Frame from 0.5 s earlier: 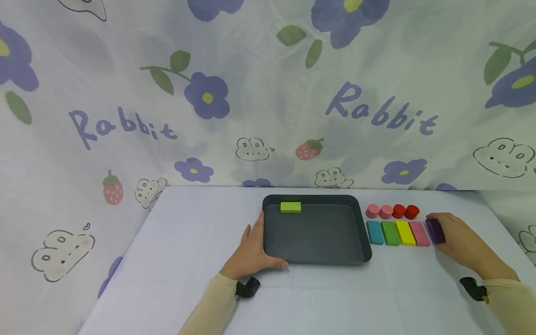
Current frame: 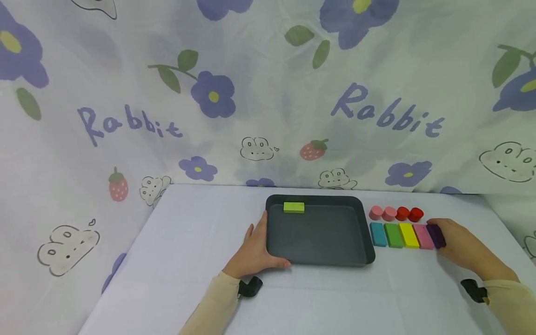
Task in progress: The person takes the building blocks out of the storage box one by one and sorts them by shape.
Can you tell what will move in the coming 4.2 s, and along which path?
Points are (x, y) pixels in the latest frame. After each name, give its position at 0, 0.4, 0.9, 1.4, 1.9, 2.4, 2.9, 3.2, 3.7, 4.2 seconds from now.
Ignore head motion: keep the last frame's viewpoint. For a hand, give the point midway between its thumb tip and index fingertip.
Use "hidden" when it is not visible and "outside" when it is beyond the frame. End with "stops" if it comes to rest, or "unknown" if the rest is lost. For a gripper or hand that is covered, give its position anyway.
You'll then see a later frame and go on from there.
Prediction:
right hand: (428, 238) (425, 235) (395, 222) (337, 209) (303, 204) (288, 204) (279, 208) (277, 211) (279, 213) (284, 211)

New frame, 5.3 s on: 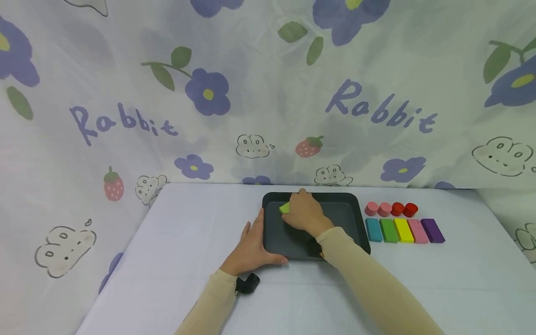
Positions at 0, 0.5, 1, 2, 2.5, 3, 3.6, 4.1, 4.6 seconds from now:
lime green rectangular block: (288, 207) (296, 206) (306, 205) (348, 207) (369, 209) (391, 215) (421, 222) (441, 226) (450, 225)
right hand: (280, 210) (288, 207) (298, 206) (341, 209) (363, 210) (386, 217) (411, 227) (432, 230) (444, 228)

